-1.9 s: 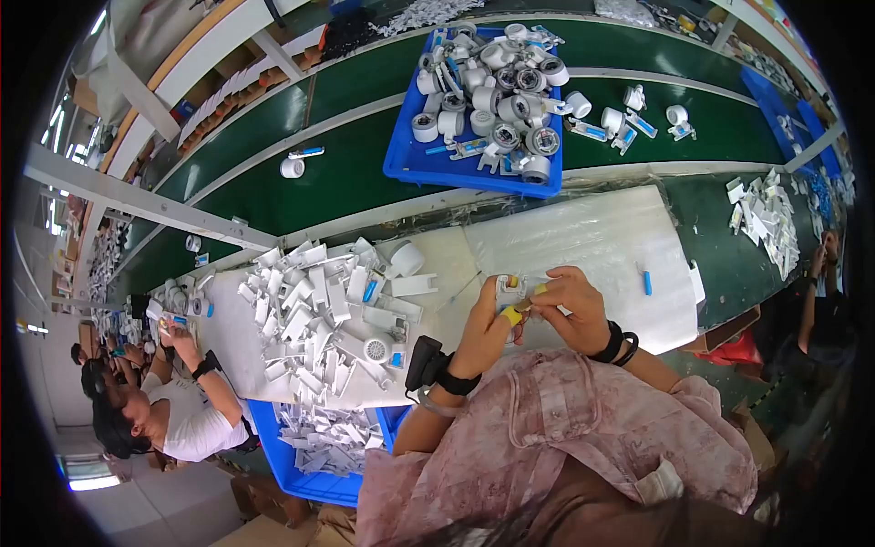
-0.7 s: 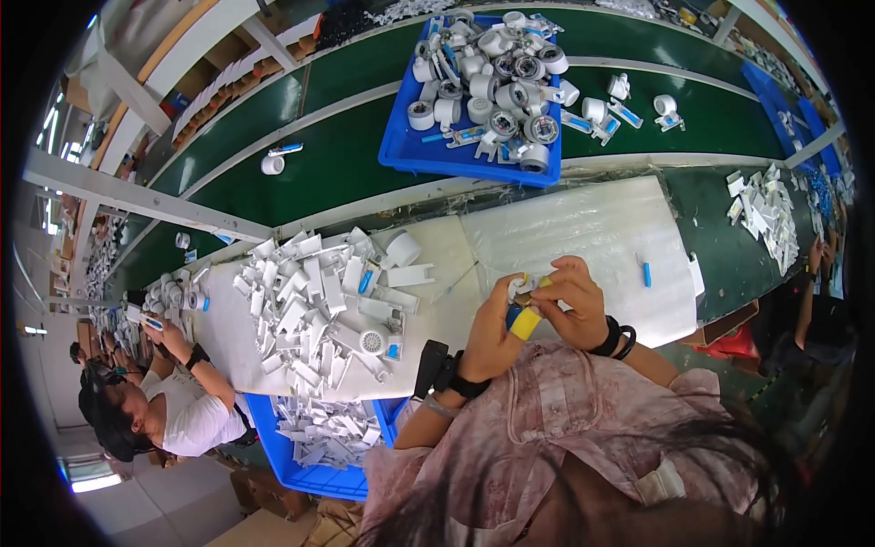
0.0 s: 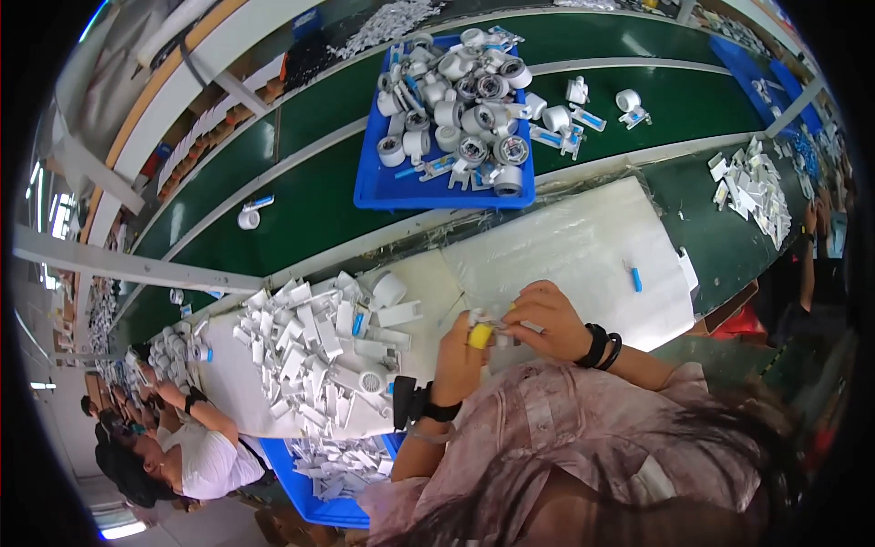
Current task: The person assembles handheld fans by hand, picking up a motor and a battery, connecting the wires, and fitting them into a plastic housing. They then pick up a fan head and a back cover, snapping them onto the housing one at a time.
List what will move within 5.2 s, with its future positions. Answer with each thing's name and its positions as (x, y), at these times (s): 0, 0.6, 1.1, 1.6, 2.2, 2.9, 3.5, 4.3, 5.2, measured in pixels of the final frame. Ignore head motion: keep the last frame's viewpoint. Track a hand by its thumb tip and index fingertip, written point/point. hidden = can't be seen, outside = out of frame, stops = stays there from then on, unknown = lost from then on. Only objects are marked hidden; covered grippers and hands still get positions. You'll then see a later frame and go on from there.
white fan motor and handle assembly with blue battery: (489, 328) (325, 227) (246, 254) stops
white fan motor and handle assembly with blue battery: (563, 127) (563, 127) (567, 168) (541, 334) (520, 336) (512, 319) (521, 325) (519, 327) (334, 228)
left hand: (487, 330)/(491, 315) (313, 248)/(302, 245) (420, 286)/(419, 267) (530, 340)/(531, 298) (510, 334)/(514, 313) (511, 331)/(512, 299) (519, 340)/(518, 311) (519, 336)/(519, 313) (322, 230)/(328, 222)
right hand: (515, 326)/(512, 321) (579, 140)/(566, 134) (583, 176)/(587, 173) (546, 330)/(540, 322) (550, 348)/(538, 339) (533, 324)/(531, 319) (535, 326)/(535, 321) (533, 331)/(531, 326) (555, 180)/(554, 170)

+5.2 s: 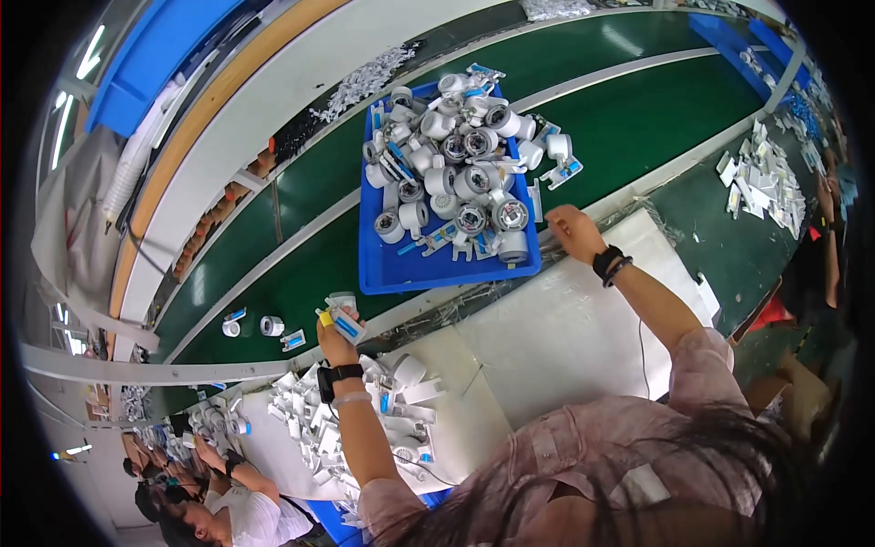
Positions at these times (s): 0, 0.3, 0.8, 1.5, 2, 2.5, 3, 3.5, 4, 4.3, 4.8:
white fan motor and handle assembly with blue battery: (343, 316) (320, 316) stops
white fan motor and handle assembly with blue battery: (535, 189) (525, 185) (595, 246) (546, 351) (525, 393) (521, 414) stops
left hand: (332, 316)/(337, 306) (331, 334)/(330, 328) (417, 370)/(421, 359) (536, 383)/(540, 362) (510, 398)/(507, 370) (511, 417)/(510, 383) (510, 400)/(514, 377) (527, 407)/(524, 378) (531, 412)/(530, 388) (533, 413)/(526, 387) (523, 405)/(523, 388)
right hand: (556, 229)/(553, 219) (528, 191)/(525, 179) (578, 230)/(581, 225) (570, 357)/(565, 341) (546, 394)/(543, 393) (550, 414)/(542, 414) (548, 392)/(546, 393) (544, 399)/(540, 400) (545, 400)/(542, 400) (542, 404)/(538, 403) (537, 401)/(534, 401)

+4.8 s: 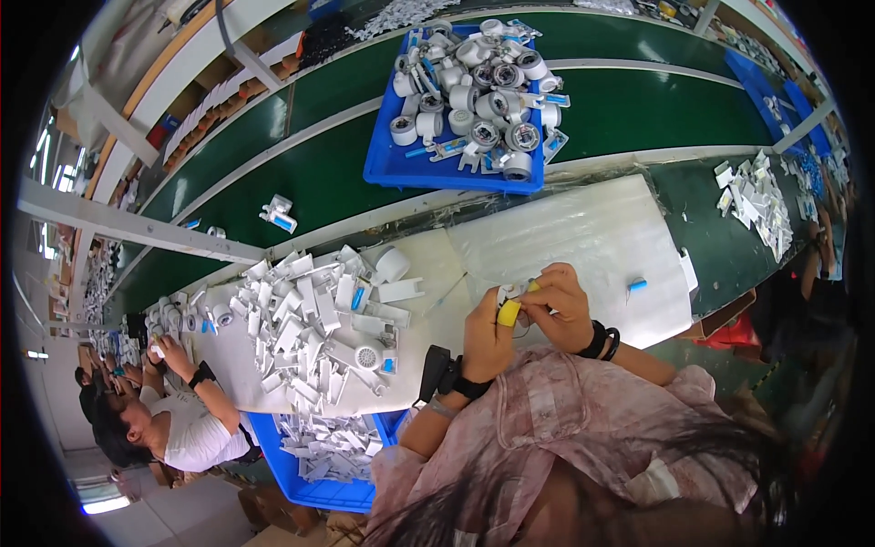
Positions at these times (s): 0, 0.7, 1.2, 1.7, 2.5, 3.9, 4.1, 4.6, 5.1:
white fan motor and handle assembly with blue battery: (514, 298) (338, 202) (270, 199) stops
white fan motor and handle assembly with blue battery: (552, 133) (545, 132) (570, 182) (525, 324) (497, 300) (510, 301) stops
left hand: (511, 305)/(512, 289) (326, 229)/(309, 219) (467, 279)/(451, 244) (530, 327)/(529, 299) (485, 299)/(493, 286) (506, 318)/(511, 286) (508, 321)/(512, 288) (509, 321)/(513, 292) (515, 311)/(516, 290)
right hand: (525, 305)/(524, 299) (564, 149)/(553, 137) (574, 186)/(578, 191) (538, 313)/(536, 323) (521, 293)/(522, 284) (527, 309)/(525, 303) stops

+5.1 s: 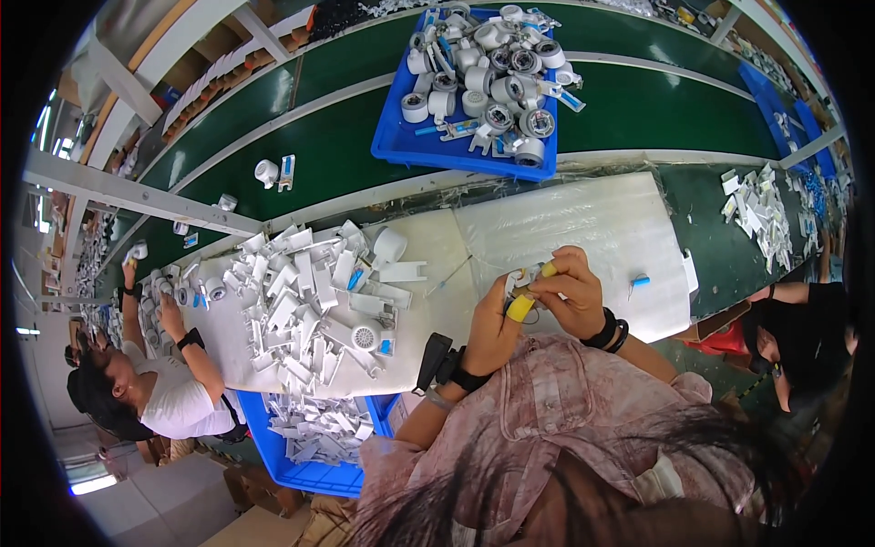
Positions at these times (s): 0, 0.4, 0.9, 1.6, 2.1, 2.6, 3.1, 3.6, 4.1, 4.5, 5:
white fan motor and handle assembly with blue battery: (524, 284) (515, 287) (464, 260) (308, 184) (281, 152) stops
white fan motor and handle assembly with blue battery: (567, 90) (567, 90) (567, 90) (554, 91) (605, 170) (524, 290) (510, 295) (516, 302) stops
left hand: (524, 297)/(525, 275) (510, 296)/(517, 281) (458, 263)/(458, 256) (312, 190)/(295, 185) (475, 231)/(476, 203) (519, 291)/(518, 272) (499, 304)/(504, 282) (509, 316)/(514, 286) (517, 319)/(520, 293) (516, 321)/(518, 296) (517, 311)/(516, 291)
right hand: (533, 295)/(535, 287) (526, 295)/(527, 289) (568, 211)/(567, 201) (574, 104)/(572, 97) (606, 163)/(605, 177) (549, 292)/(536, 299) (537, 289)/(541, 283) (533, 309)/(533, 305) (534, 311)/(533, 306) (531, 310)/(529, 304) (541, 300)/(539, 297)

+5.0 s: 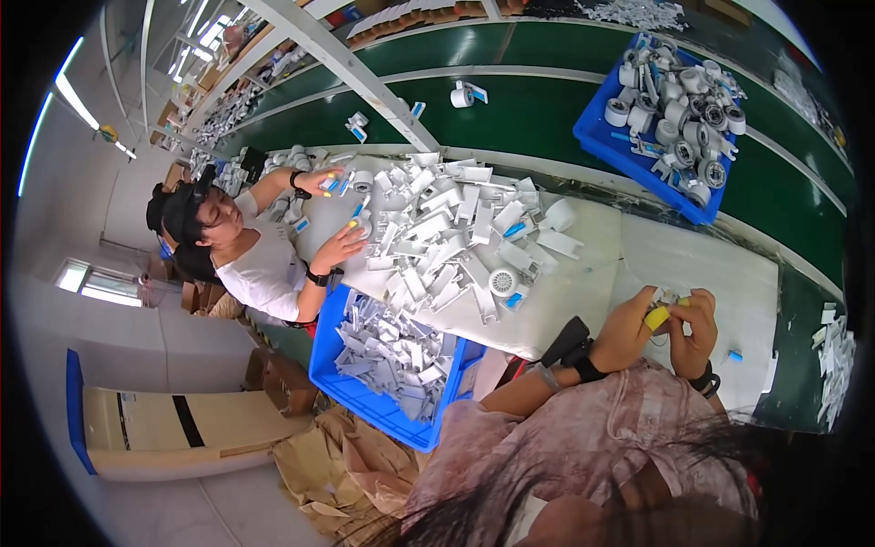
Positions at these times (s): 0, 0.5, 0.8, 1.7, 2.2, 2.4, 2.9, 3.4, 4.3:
white fan motor and handle assembly with blue battery: (664, 302) (664, 304) (663, 305) (657, 318) (658, 323) (658, 322) (650, 300) (646, 292) (666, 290)
left hand: (653, 313)/(659, 297) (653, 316)/(656, 302) (653, 315)/(657, 304) (653, 326)/(658, 307) (650, 331)/(658, 314) (649, 329)/(659, 311) (638, 299)/(654, 291) (628, 291)/(636, 281) (639, 319)/(649, 309)
right hand: (672, 317)/(675, 311) (670, 317)/(671, 309) (668, 319)/(670, 311) (661, 330)/(666, 320) (661, 334)/(668, 326) (660, 333)/(666, 325) (656, 330)/(671, 281) (672, 316)/(675, 274) (682, 295)/(672, 258)

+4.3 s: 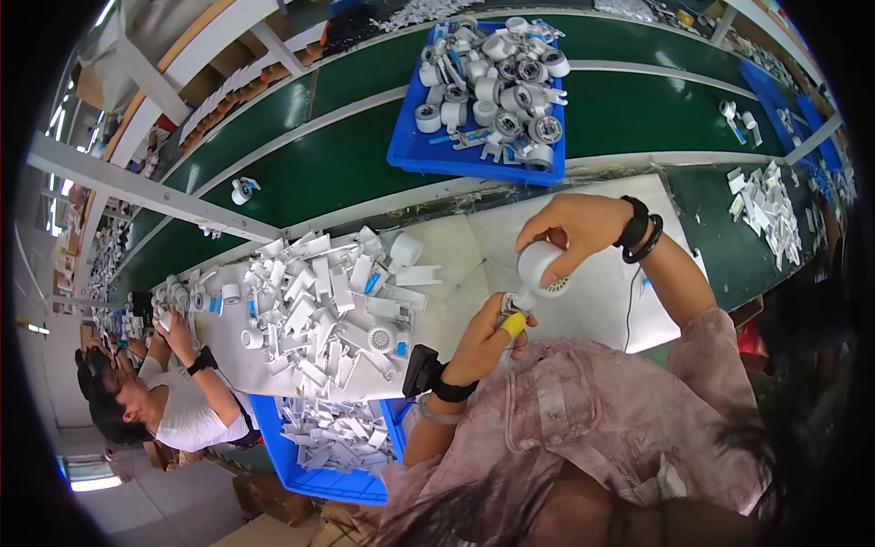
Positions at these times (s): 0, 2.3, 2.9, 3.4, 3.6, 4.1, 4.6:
white fan motor and handle assembly with blue battery: (532, 280) (396, 318) (407, 315) (414, 305) (421, 290) (442, 276) (452, 276)
white plastic back cover: hidden (446, 271) (501, 201) (493, 229) (499, 248) (482, 295) (485, 296)
left hand: (518, 319)/(526, 303) (382, 314)/(394, 303) (395, 306)/(409, 296) (398, 296)/(416, 290) (411, 285)/(421, 277) (440, 271)/(439, 263) (458, 275)/(447, 263)
right hand: (548, 280)/(522, 248) (461, 265)/(440, 251) (485, 235)/(475, 218) (502, 237)/(502, 226) (501, 266)/(500, 245) (485, 316)/(473, 274) (483, 314)/(470, 269)

